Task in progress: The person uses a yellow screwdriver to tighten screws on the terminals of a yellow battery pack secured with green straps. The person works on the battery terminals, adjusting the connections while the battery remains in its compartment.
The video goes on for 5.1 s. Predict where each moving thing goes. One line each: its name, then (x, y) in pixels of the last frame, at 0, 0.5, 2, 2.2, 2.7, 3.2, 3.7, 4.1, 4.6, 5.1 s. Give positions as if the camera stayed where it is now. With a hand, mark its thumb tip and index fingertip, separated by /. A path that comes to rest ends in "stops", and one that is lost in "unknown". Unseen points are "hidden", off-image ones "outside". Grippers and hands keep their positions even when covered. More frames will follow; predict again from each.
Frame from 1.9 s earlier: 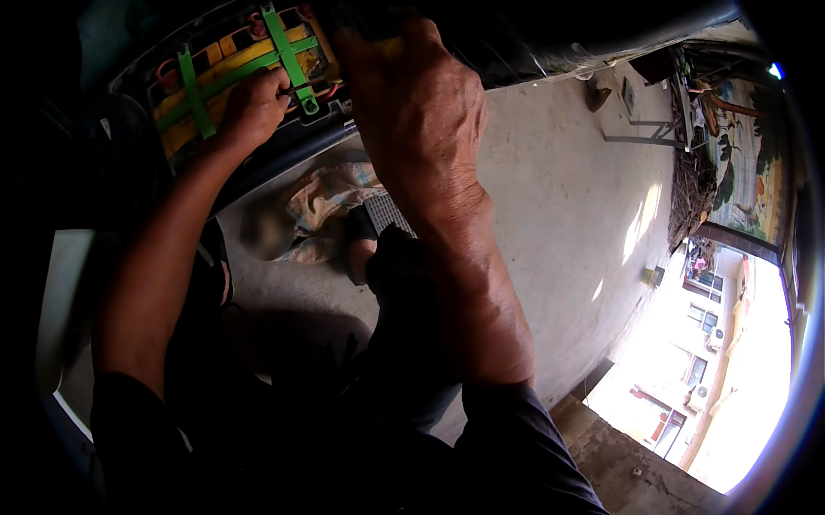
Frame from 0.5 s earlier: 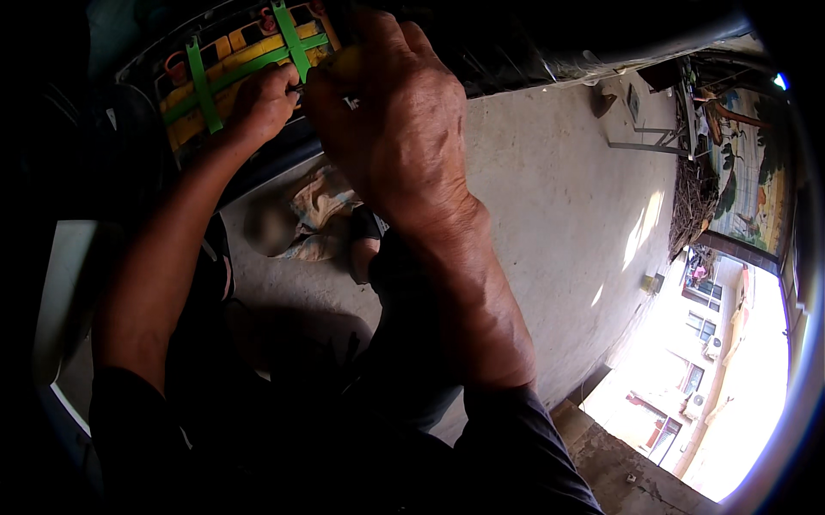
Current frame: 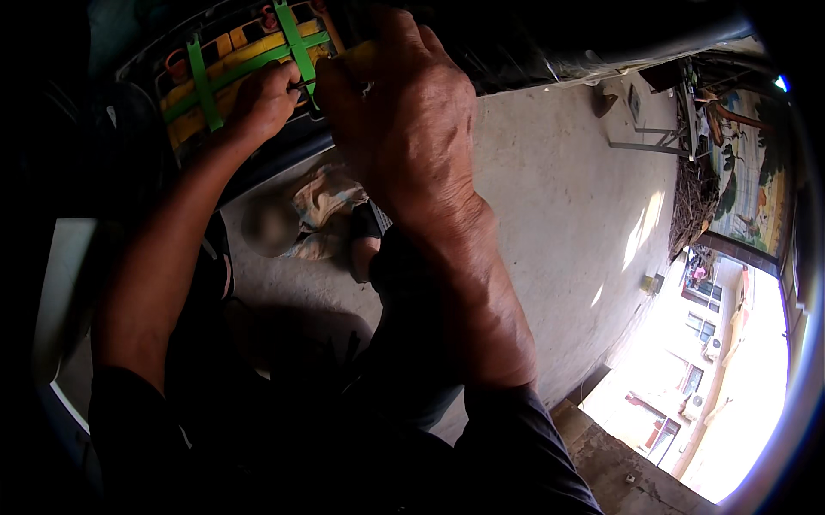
yellow-handled screwdriver: (348, 67) (344, 65) (344, 70) hidden hidden hidden (330, 78) (333, 84) (331, 66) (426, 95)
left hand: (295, 91)/(290, 78) (296, 92)/(290, 79) (298, 91)/(296, 80) (297, 88)/(294, 76) (276, 64)/(286, 60) (295, 74)/(300, 70) (294, 89)/(294, 77) (301, 91)/(300, 80) (301, 91)/(303, 80) (274, 84)/(268, 78)
right hand: (329, 68)/(377, 31) (345, 66)/(384, 42) (332, 68)/(358, 28) (324, 76)/(350, 39) (323, 102)/(352, 62) (313, 106)/(333, 69) (334, 98)/(344, 51) (335, 84)/(358, 36) (346, 56)/(373, 20) (449, 70)/(469, 61)

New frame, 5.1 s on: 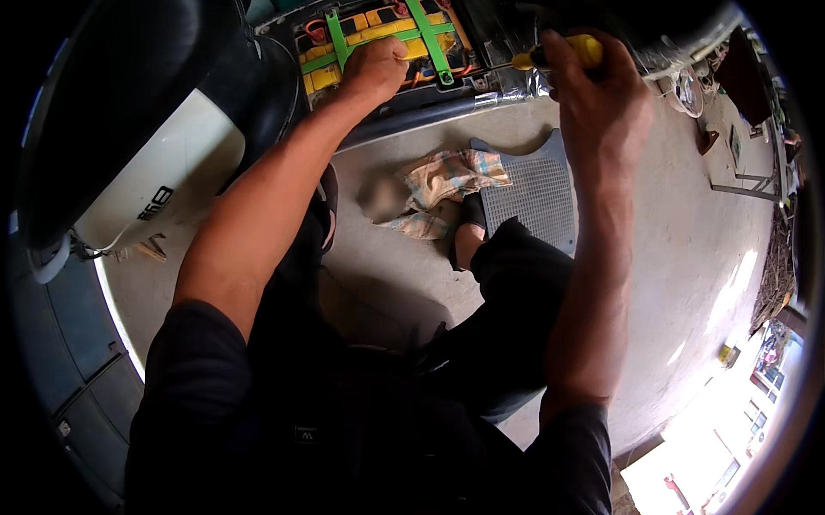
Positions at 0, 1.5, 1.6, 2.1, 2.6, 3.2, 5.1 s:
yellow-handled screwdriver: (535, 58) (531, 34) (529, 34) (527, 33) (526, 36) (526, 37) (529, 31)
left hand: (406, 58)/(401, 53) (475, 64)/(473, 55) (477, 63)/(475, 54) (479, 64)/(476, 56) (477, 62)/(477, 56) (473, 63)/(478, 56) (474, 61)/(470, 52)
right hand: (550, 34)/(568, 37) (552, 13)/(574, 20) (549, 13)/(570, 18) (547, 13)/(567, 18) (549, 17)/(573, 22) (552, 20)/(572, 28) (538, 20)/(572, 16)

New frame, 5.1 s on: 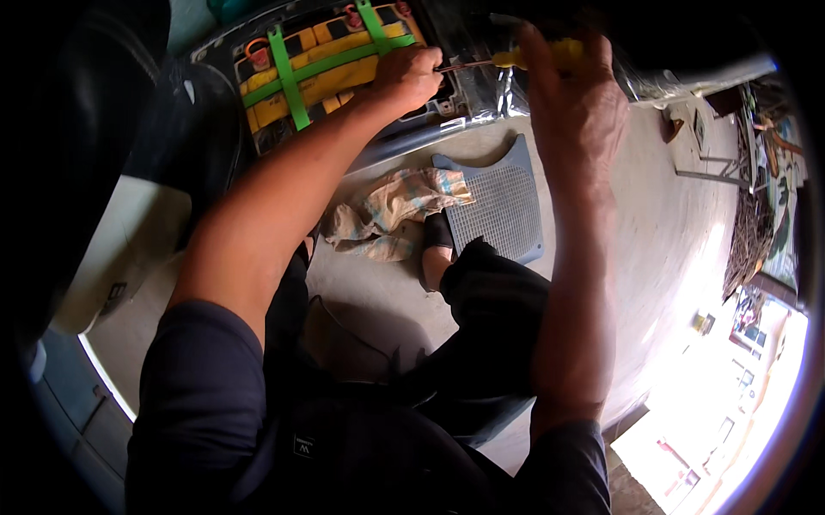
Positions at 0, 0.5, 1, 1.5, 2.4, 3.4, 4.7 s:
yellow-handled screwdriver: (513, 58) hidden hidden hidden (529, 27) (489, 15) (513, 36)
left hand: (437, 77)/(433, 65) (422, 66)/(418, 59) (408, 59)/(405, 52) (407, 57)/(403, 52) (432, 67)/(427, 61) (445, 75)/(430, 54) (437, 76)/(430, 66)
right hand: (527, 47)/(565, 40) (476, 20)/(521, 23) (427, 23)/(468, 9) (433, 25)/(475, 3) (521, 27)/(549, 33) (490, 30)/(516, 19) (501, 28)/(538, 19)

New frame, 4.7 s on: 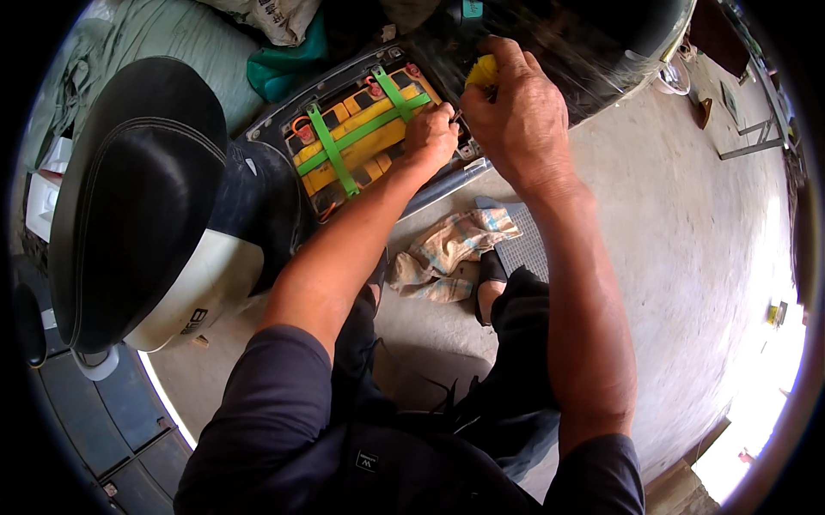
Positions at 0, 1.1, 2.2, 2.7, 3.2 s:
yellow-handled screwdriver: (480, 77) (507, 85) hidden hidden hidden
left hand: (456, 124)/(449, 116) (451, 122)/(446, 117) (465, 120)/(448, 98) (447, 121)/(439, 109) (448, 119)/(440, 110)
right hand: (466, 75)/(497, 54) (490, 80)/(516, 68) (468, 88)/(493, 68) (477, 85)/(497, 77) (474, 85)/(501, 75)

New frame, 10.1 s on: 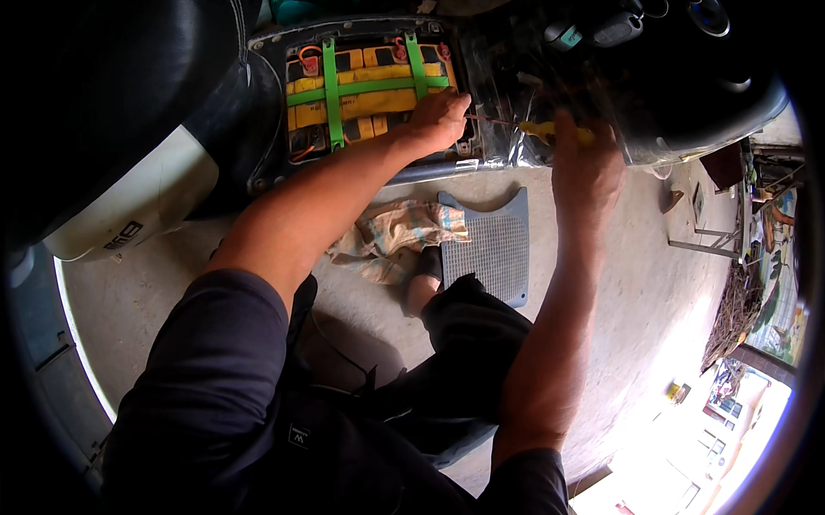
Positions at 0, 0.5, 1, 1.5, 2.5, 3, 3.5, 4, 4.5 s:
right hand: (558, 116)/(581, 117) (553, 115)/(577, 116) (537, 112)/(563, 98) (546, 110)/(564, 105) (550, 115)/(572, 109) (547, 115)/(570, 105) (546, 118)/(567, 105) (548, 112)/(575, 107) (544, 111)/(566, 101)

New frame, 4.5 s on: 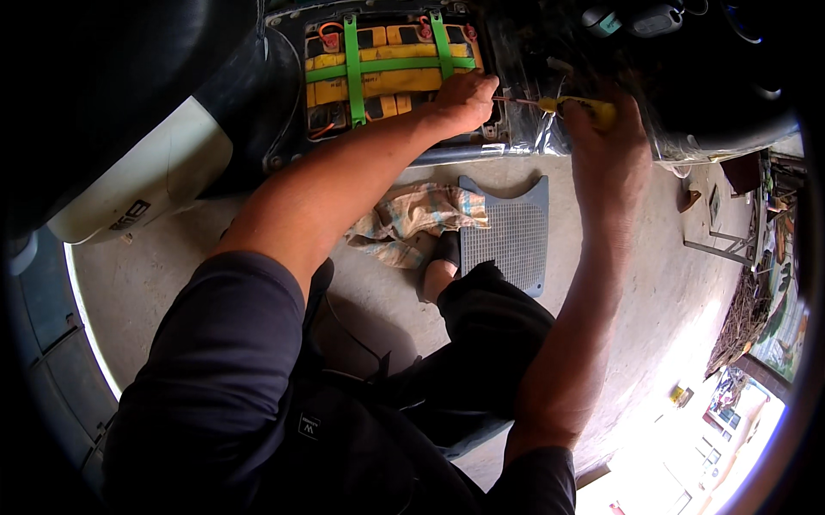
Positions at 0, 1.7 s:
right hand: (576, 97)/(597, 89) (581, 123)/(605, 100)

